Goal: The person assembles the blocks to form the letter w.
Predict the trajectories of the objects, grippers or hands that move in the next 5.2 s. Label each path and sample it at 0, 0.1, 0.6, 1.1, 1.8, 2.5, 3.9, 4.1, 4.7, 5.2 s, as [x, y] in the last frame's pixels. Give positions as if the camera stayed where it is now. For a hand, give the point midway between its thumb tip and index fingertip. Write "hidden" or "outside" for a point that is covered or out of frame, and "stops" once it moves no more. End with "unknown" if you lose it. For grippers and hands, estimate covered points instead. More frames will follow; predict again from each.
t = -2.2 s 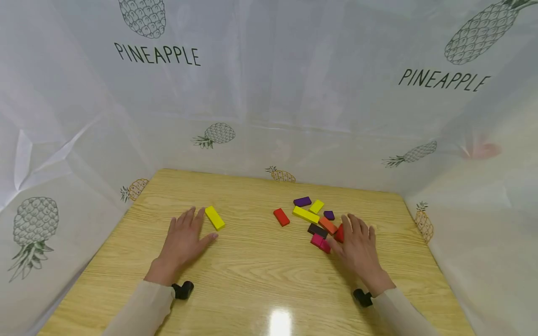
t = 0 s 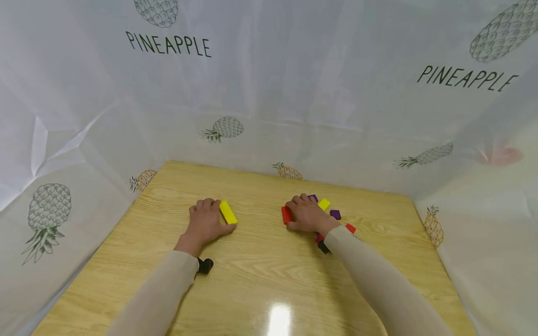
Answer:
yellow rectangular block: [228, 213] [235, 215] [253, 236] stops
red rectangular block: [287, 215] [287, 215] [288, 216] [288, 215] [288, 216] [284, 213] [250, 209] stops
left hand: [226, 216] [234, 219] [254, 240] [254, 238] [254, 241] [254, 240] [254, 241] [254, 242] [254, 241] [251, 233]
right hand: [287, 217] [288, 217] [288, 217] [288, 217] [290, 217] [286, 215] [252, 211] stops

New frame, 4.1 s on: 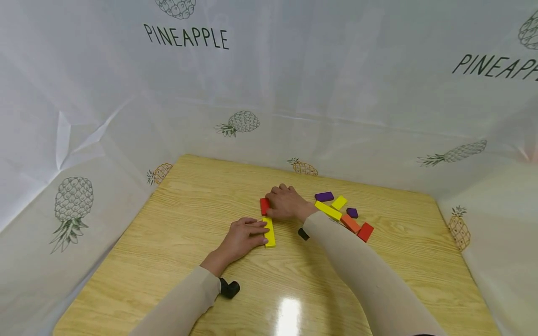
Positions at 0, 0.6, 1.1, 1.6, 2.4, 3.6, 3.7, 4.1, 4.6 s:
right hand: [267, 206] [267, 209] [270, 207] [285, 209] [320, 213] [345, 244] stops

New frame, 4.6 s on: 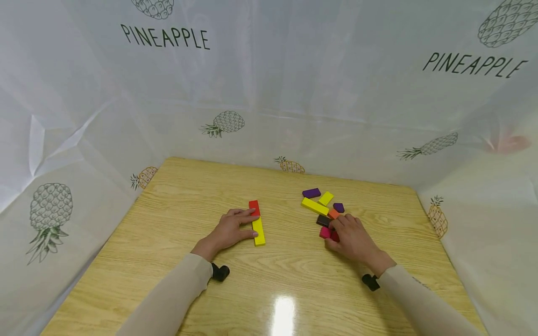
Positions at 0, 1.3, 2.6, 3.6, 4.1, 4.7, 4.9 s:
pink square block: [325, 232] [274, 246] [270, 249] stops
right hand: [332, 238] [278, 250] [274, 253] [274, 253] [274, 252] [276, 249] [284, 242]

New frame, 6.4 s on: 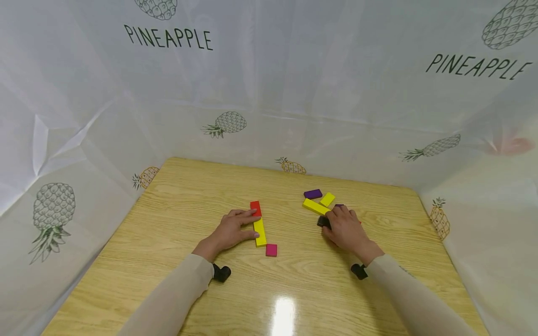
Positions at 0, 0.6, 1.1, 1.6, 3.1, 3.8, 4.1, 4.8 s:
dark brown rectangular block: [324, 221] [313, 232] [314, 230] [310, 229] [284, 237] stops
right hand: [328, 226] [317, 233] [322, 240] [318, 236] [289, 242] [289, 242] [289, 241] [301, 230]

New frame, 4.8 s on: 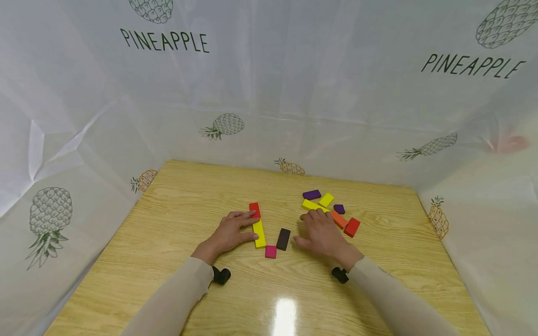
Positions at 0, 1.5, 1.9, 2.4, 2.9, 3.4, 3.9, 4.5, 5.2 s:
orange rectangular block: [339, 219] [336, 219] [327, 225] [321, 224] [321, 225] [316, 223] [296, 218] [288, 218] [287, 219]
right hand: [300, 231] [347, 230] [335, 236] [330, 233] [328, 232] [323, 227] [302, 220] [294, 221] [293, 222]

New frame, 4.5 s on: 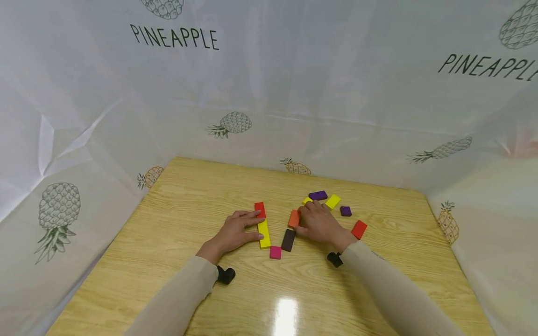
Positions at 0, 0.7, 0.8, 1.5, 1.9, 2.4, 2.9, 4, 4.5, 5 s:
long yellow block: [307, 201] [307, 201] [307, 201] [307, 201] [307, 201] [307, 201] [307, 201] [307, 201] [339, 217] [353, 218]
right hand: [300, 222] [299, 223] [299, 223] [298, 223] [298, 223] [299, 223] [304, 223] [323, 222] [324, 222] [342, 227]

